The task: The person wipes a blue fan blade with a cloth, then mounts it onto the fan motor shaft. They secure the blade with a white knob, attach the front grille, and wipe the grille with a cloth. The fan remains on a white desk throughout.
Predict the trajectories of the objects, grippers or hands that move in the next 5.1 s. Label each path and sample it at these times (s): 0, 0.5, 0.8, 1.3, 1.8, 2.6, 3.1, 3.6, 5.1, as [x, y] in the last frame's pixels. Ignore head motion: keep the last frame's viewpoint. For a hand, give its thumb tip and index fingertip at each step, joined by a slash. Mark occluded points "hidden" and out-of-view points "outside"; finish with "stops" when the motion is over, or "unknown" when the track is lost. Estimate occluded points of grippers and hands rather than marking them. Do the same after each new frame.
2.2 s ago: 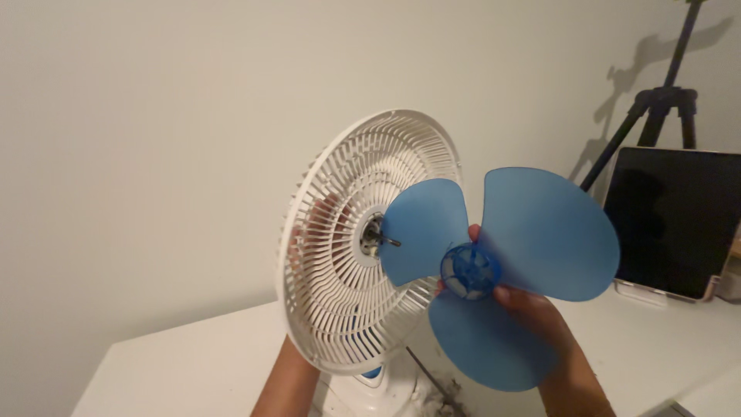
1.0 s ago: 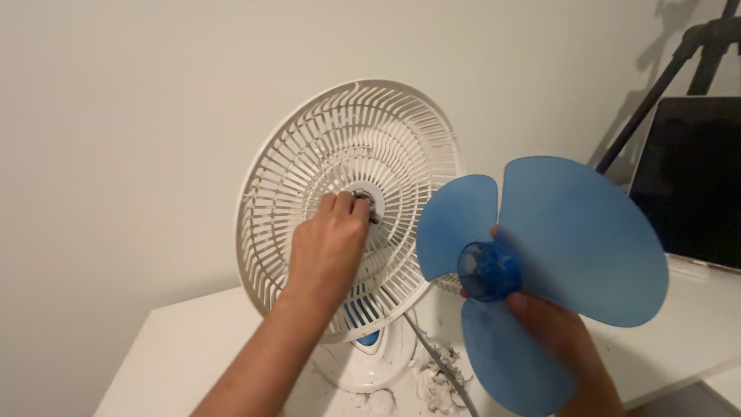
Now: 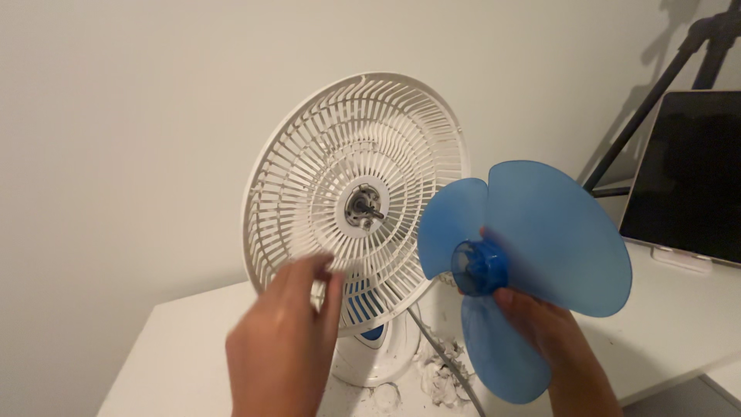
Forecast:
blue three-blade fan propeller: [479, 268] [471, 269] [472, 273] [471, 271] [483, 265] [463, 252] [464, 260] [490, 285] [493, 295]
left hand: [335, 279]/[321, 261] [345, 234]/[331, 219] [354, 226]/[345, 217] [354, 220]/[347, 211] [351, 220]/[342, 210] [352, 221]/[345, 214] [353, 217]/[345, 212] [353, 218]/[347, 212] [349, 240]/[331, 211]
right hand: [512, 295]/[496, 231] [488, 285]/[475, 224] [492, 290]/[477, 228] [493, 286]/[478, 227] [502, 283]/[488, 236] [474, 277]/[476, 238] [445, 294]/[468, 259] [495, 308]/[484, 307] [473, 319]/[474, 316]

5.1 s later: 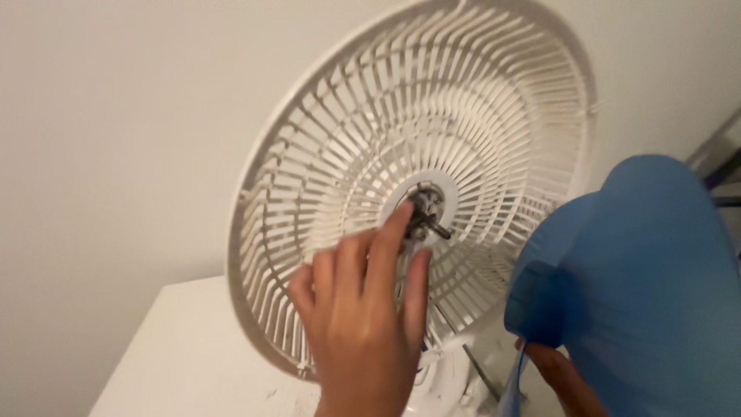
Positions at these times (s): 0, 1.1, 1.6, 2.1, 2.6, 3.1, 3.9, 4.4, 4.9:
blue three-blade fan propeller: [553, 303] [612, 312] [596, 350] [599, 362] [537, 351] [633, 351] [676, 386] [644, 344] [454, 252]
left hand: [416, 254]/[394, 211] [292, 226]/[294, 198] outside/[495, 363] outside/[555, 373] [494, 394]/[501, 367] [358, 384]/[329, 360] [228, 289]/[225, 277] [237, 290]/[234, 278] [360, 305]/[306, 214]
right hand: [524, 327]/[525, 323] [611, 370]/[619, 295] outside/[580, 325] [601, 397]/[664, 316] [559, 402]/[584, 363] [670, 346]/outside [667, 346]/outside [659, 379]/outside [447, 298]/[467, 213]

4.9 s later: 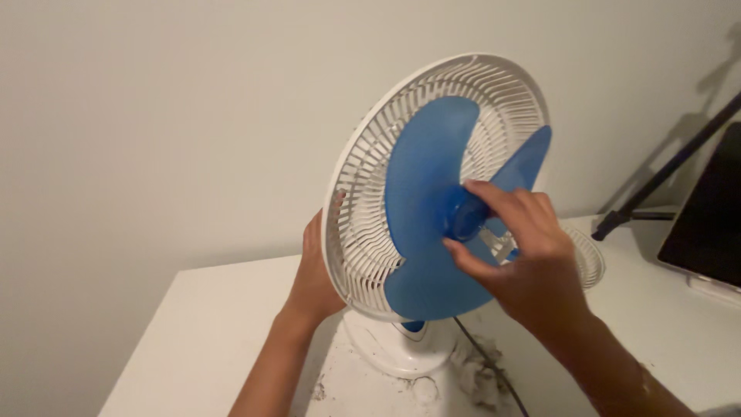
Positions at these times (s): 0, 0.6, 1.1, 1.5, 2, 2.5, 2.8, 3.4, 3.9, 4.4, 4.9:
blue three-blade fan propeller: [462, 214] [485, 201] [486, 192] [459, 195] [464, 202] [455, 203] [472, 199] [534, 200] [566, 199] [580, 200] [562, 212]
white desk fan body: [431, 206] [437, 207] [433, 208] [425, 199] [452, 199] [453, 200] [444, 211] [425, 214] [429, 211] [432, 213] [440, 214]
left hand: [389, 262]/[356, 194] [403, 216]/[379, 169] [396, 185]/[383, 152] [383, 170]/[385, 148] [417, 213]/[414, 170] [415, 207]/[411, 169] [412, 197]/[410, 164] [390, 195]/[384, 164] [390, 209]/[380, 175] [392, 212]/[378, 177] [400, 213]/[385, 173]
right hand: [455, 247]/[472, 188] [450, 235]/[472, 182] [447, 235]/[471, 179] [458, 243]/[481, 185] [487, 240]/[500, 190] [472, 241]/[500, 184] [461, 242]/[489, 192] [449, 244]/[481, 187] [456, 239]/[491, 183] [460, 238]/[493, 182] [451, 248]/[492, 178]

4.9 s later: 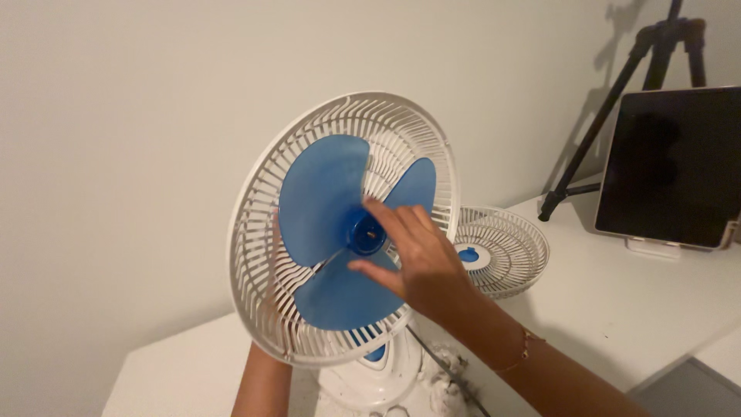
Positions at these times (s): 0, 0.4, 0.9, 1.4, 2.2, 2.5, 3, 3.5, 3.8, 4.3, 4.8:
blue three-blade fan propeller: [364, 232] [335, 249] [335, 249] [335, 249] [322, 254] [327, 252] [327, 250] [328, 249] [328, 247] [323, 253] [323, 253]
white desk fan body: [346, 236] [337, 241] [331, 238] [324, 240] [330, 240] [333, 240] [333, 243] [334, 244] [334, 242] [324, 247] [324, 247]
left hand: [317, 242]/[295, 207] [198, 283]/[156, 241] [213, 263]/[208, 227] [168, 244]/[197, 215] [234, 215]/[220, 205] [246, 217]/[226, 198] [254, 221]/[228, 206] [252, 223]/[230, 205] [251, 222]/[227, 205] [178, 340]/[193, 358] [246, 374]/[245, 399]
right hand: [349, 269]/[367, 197] [446, 207]/[481, 155] [430, 205]/[420, 188] [449, 231]/[435, 210] [450, 228]/[435, 208] [453, 229]/[436, 210] [454, 230]/[437, 209] [455, 231]/[438, 210] [454, 231]/[439, 211] [456, 301]/[446, 289] outside/[385, 408]

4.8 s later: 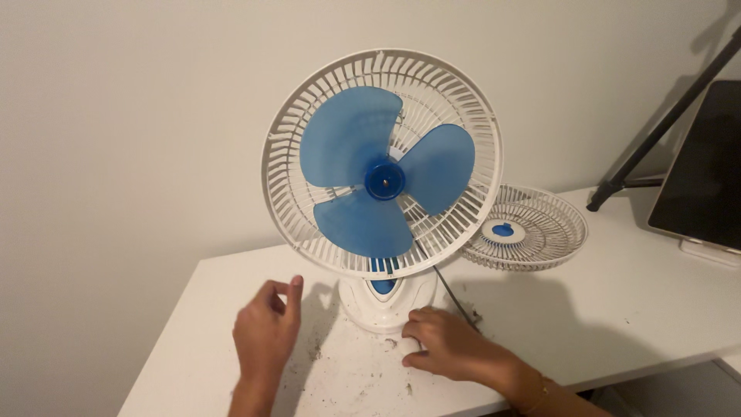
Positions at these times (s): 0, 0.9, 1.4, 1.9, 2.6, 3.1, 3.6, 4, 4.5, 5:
blue three-blade fan propeller: [384, 180] [384, 180] [384, 180] [384, 180] [384, 180] [384, 180] [384, 180] [384, 180] [384, 180] [400, 162]
white desk fan body: [383, 180] [383, 180] [383, 180] [383, 180] [395, 170] [392, 168] [403, 161] [418, 164] stops
small white knob: [409, 347] [383, 261] [380, 276] [418, 251] [368, 181] [349, 185] [391, 168] [417, 167] [400, 167] [407, 165]
left hand: [296, 281]/[293, 301] [394, 255]/[394, 251] [369, 244]/[381, 266] [294, 265]/[302, 264] [381, 208]/[357, 173] [390, 196]/[366, 158] [395, 170]/[369, 129] [411, 165]/[390, 121] [410, 169]/[399, 121] [394, 181]/[386, 131]
right hand: [408, 365]/[408, 339] [389, 278]/[384, 237] [386, 288]/[381, 248] [420, 253]/[424, 223] [399, 195]/[402, 162] [395, 196]/[396, 165] [440, 179]/[436, 153] [457, 185]/[459, 155] [441, 184]/[446, 155] [441, 166]/[462, 177]

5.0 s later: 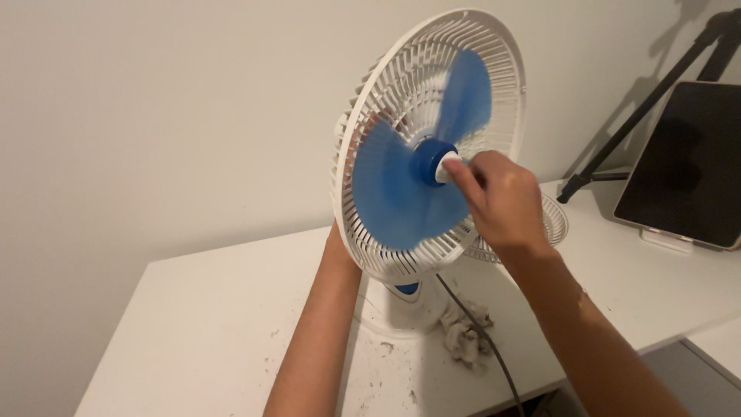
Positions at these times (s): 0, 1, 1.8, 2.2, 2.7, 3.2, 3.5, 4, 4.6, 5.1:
blue three-blade fan propeller: [432, 162] [428, 184] [419, 176] [424, 177] [428, 179] [429, 181] [427, 182] [430, 181] [433, 179] [437, 181]
white desk fan body: [423, 162] [410, 172] stops
small white knob: [447, 167] [428, 177] [428, 172] [428, 172] [430, 169] [425, 172] stops
left hand: [387, 181]/[382, 123] [387, 141]/[381, 149] [381, 145]/[374, 150] [383, 145]/[376, 153] [385, 149]/[378, 155] [379, 150]/[375, 155] stops
right hand: [449, 166]/[469, 179] [420, 193]/[438, 169] [420, 196]/[450, 170] [425, 184]/[453, 166] [423, 178]/[449, 189] [420, 187]/[442, 173] [417, 194]/[447, 161] [414, 185]/[452, 163] [410, 179]/[435, 173] [411, 181]/[437, 174]

